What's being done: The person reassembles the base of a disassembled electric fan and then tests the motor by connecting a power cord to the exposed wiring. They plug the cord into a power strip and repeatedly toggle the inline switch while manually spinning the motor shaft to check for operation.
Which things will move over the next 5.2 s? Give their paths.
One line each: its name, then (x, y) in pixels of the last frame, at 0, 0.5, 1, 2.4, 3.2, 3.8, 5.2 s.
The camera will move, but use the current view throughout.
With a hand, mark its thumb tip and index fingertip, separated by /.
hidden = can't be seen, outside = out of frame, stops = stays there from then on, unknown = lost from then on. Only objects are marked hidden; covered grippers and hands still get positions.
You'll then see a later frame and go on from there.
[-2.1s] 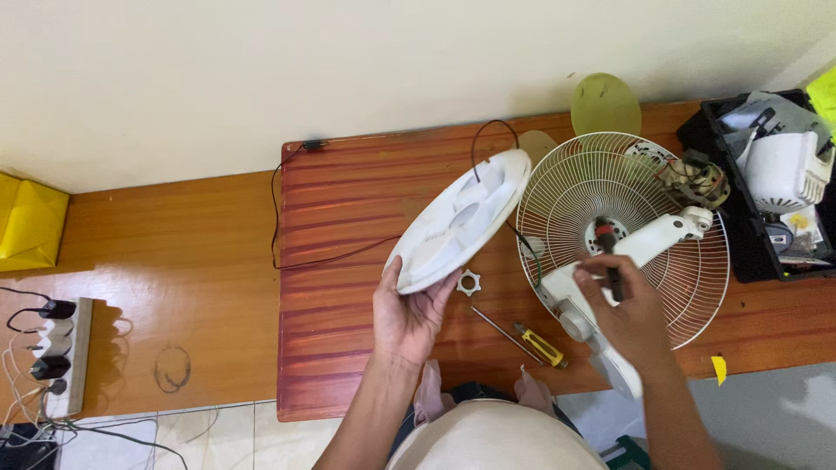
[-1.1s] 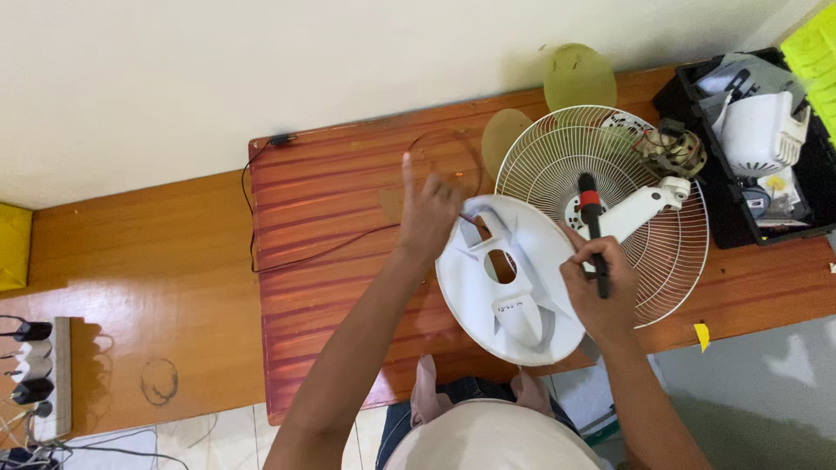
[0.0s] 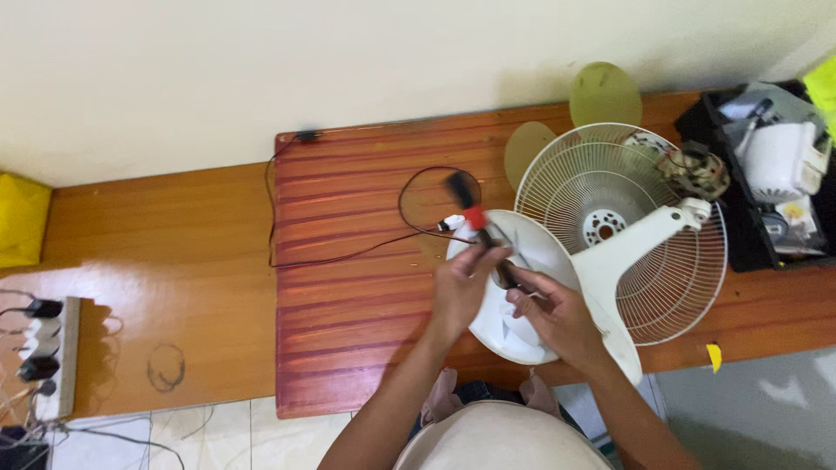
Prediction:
round white fan base: (515, 285) (500, 280) (522, 279) (481, 281) (474, 262) (489, 268) (498, 247)
white fan stand with motor: (627, 248) (627, 248) (627, 248) (637, 190) (620, 173) (635, 172) (636, 158)
black and red brush: (481, 231) outside (810, 216) hidden hidden hidden hidden
left hand: (496, 252)/(506, 244) (586, 283)/(593, 271) (525, 267)/(526, 249) (483, 317)/(488, 290) (476, 315)/(490, 273) (398, 224)/(423, 170) (319, 209)/(337, 148)
right hand: (513, 302)/(510, 272) (809, 252)/(819, 248) (800, 229)/(813, 226) (686, 146)/(667, 151) (687, 125)/(684, 121) (708, 121)/(698, 119) (703, 115)/(689, 118)

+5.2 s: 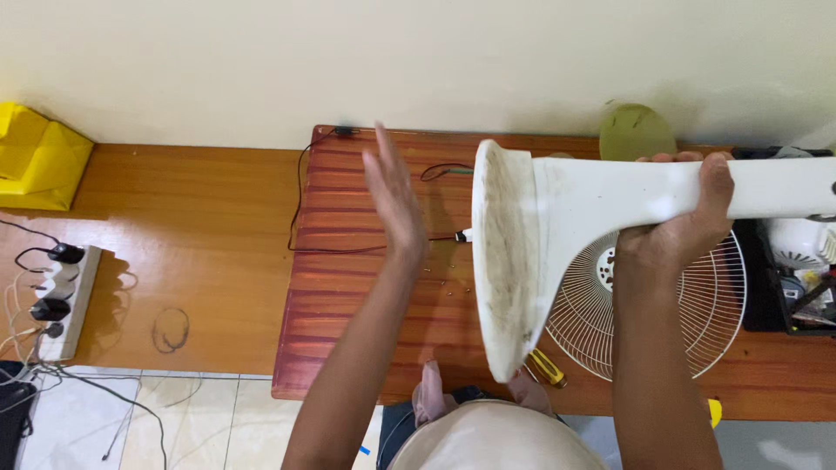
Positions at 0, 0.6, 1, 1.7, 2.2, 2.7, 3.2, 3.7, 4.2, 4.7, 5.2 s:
round white fan base: (504, 258) (488, 266) (497, 247) (473, 170) (367, 216) (338, 242) (320, 296) (416, 266) (499, 243) (508, 248) (421, 289)
white fan stand with motor: (647, 192) (636, 192) (642, 193) (624, 153) (501, 181) (443, 197) (422, 204) (478, 151) (476, 169) (474, 187) (473, 204)
left hand: (342, 197)/(368, 143) (436, 139)/(450, 108) (469, 269)/(496, 248) (427, 293)/(420, 272) (332, 274)/(338, 256) (314, 285)/(316, 272) (321, 296)/(338, 283) (300, 264)/(326, 261) (356, 243)/(383, 237) (380, 239)/(398, 230) (334, 269)/(353, 260)
right hand: (716, 160)/(704, 162) (692, 162)/(687, 158) (711, 158)/(704, 157) (661, 139)/(690, 131) (469, 165)/(497, 142) (405, 195)/(424, 172) (427, 190)/(425, 174) (470, 212)/(438, 212) (527, 224)/(497, 222) (572, 222)/(540, 216) (479, 194)/(456, 195)

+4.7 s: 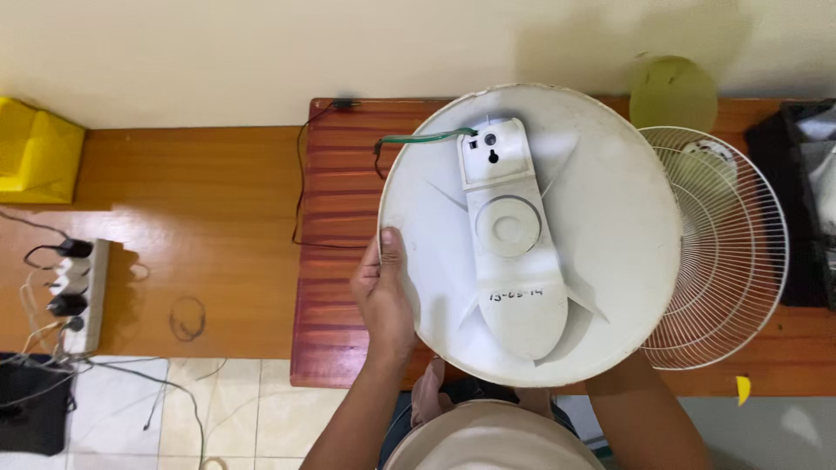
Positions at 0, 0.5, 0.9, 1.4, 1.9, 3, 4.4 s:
round white fan base: (529, 235) (436, 277) (350, 308) (359, 271) (385, 272) (404, 261) (460, 271)
white fan stand with motor: (476, 171) (481, 187) (417, 196) (430, 185) (376, 212) (398, 220) (462, 228)
left hand: (387, 234)/(408, 220) (342, 259)/(362, 248) (295, 288)/(311, 269) (301, 262)/(288, 234) (403, 221)/(386, 192) (425, 227)/(408, 196) (482, 234)/(461, 208)
right hand: (601, 201)/(565, 194) (497, 174)/(471, 173) (443, 178)/(450, 154) (429, 181)/(465, 155) (413, 248)/(425, 225) (473, 294)/(473, 263) (550, 258)/(554, 244)

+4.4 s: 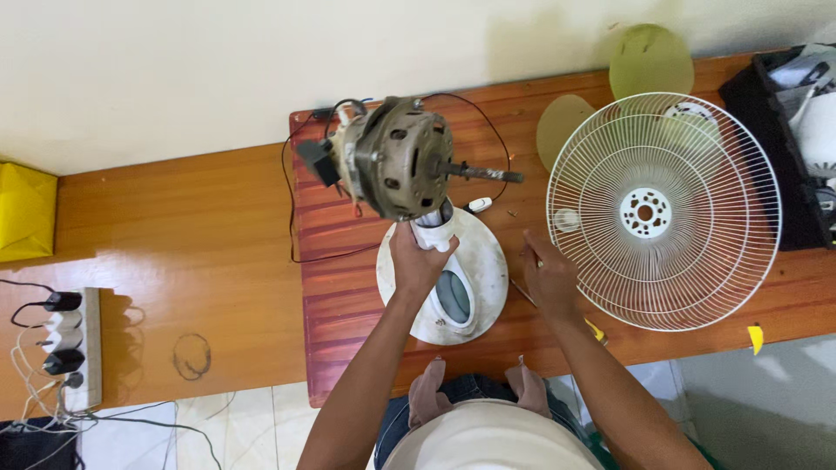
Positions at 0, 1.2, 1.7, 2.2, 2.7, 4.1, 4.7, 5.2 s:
round white fan base: (441, 274) (443, 277) (443, 277) (431, 288) (425, 284) stops
white fan stand with motor: (431, 232) (431, 216) (431, 216) (419, 216) (416, 217) (416, 213) (405, 218) (404, 218)
left hand: (457, 235)/(432, 213) (526, 201)/(560, 188) (528, 229)/(537, 212) (370, 210)/(359, 189) (359, 202)/(339, 173) (338, 188)/(313, 165) (338, 159)/(301, 133) (341, 158)/(302, 129)
right hand: (527, 247)/(530, 233) (560, 224)/(545, 197) (572, 207)/(570, 184) (411, 227)/(429, 162) (417, 203)/(425, 179) (446, 184)/(449, 137) (494, 104)/(514, 131) (485, 116)/(509, 119)

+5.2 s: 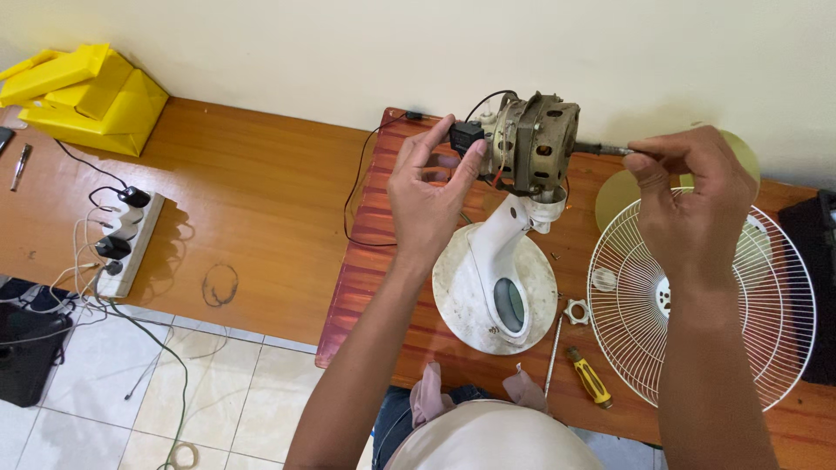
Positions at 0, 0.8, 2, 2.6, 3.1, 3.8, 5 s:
round white fan base: (494, 287) (494, 287) (500, 282) (505, 273) stops
white fan stand with motor: (513, 217) (516, 217) (540, 218) (544, 212) stops
dark power cord with white inline switch: (353, 240) (380, 244) (419, 218) (452, 222) (452, 227) (448, 239) (466, 206)
dark gray plug with cable: (114, 268) (114, 268) (114, 268) (114, 268) (114, 268) (114, 268) (130, 302)
left hand: (481, 148)/(452, 115) (431, 242)/(424, 220) (312, 225)/(313, 225) (412, 298)/(408, 303) (394, 287)/(407, 296) (309, 279)/(301, 265) (145, 311)/(132, 308)
right hand: (626, 151)/(641, 161) (684, 173)/(639, 193) (508, 223)/(524, 207) (479, 276)/(479, 276) (456, 300)/(442, 309) (456, 310)/(457, 289) (426, 260)/(430, 254)

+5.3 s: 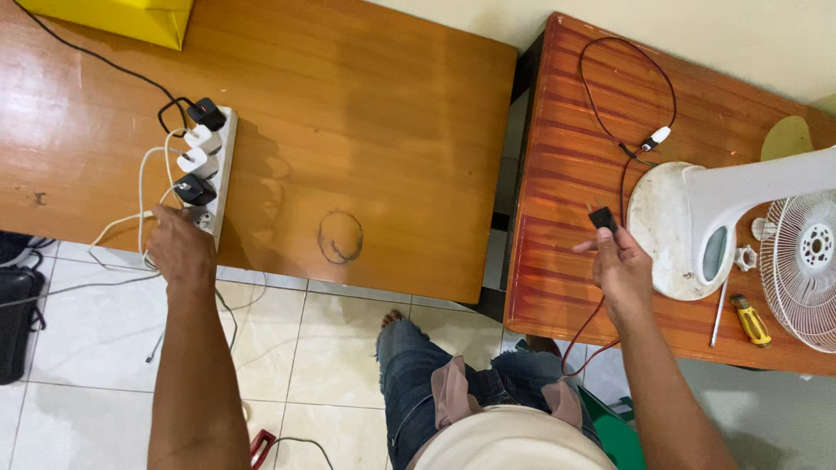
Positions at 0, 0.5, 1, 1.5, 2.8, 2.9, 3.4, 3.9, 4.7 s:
dark power cord with white inline switch: (630, 159) (607, 151) (587, 157) (576, 162) (656, 156) (656, 156) (656, 156) (656, 156) (652, 139)
left hand: (186, 215)/(176, 220) (413, 224)/(418, 223) (194, 178)/(199, 169) (194, 186)/(204, 178) (544, 266)/(542, 242) (600, 272)/(603, 247) (734, 309)/(733, 278) (708, 322)/(719, 273) (665, 147)/(676, 124)
right hand: (602, 229)/(591, 223) (414, 232)/(415, 212) (445, 247)/(449, 222) (478, 245)/(490, 221) (728, 321)/(734, 308) (763, 331)/(767, 321) (785, 312)/(778, 281) (772, 303)/(768, 273) (767, 295)/(774, 260)

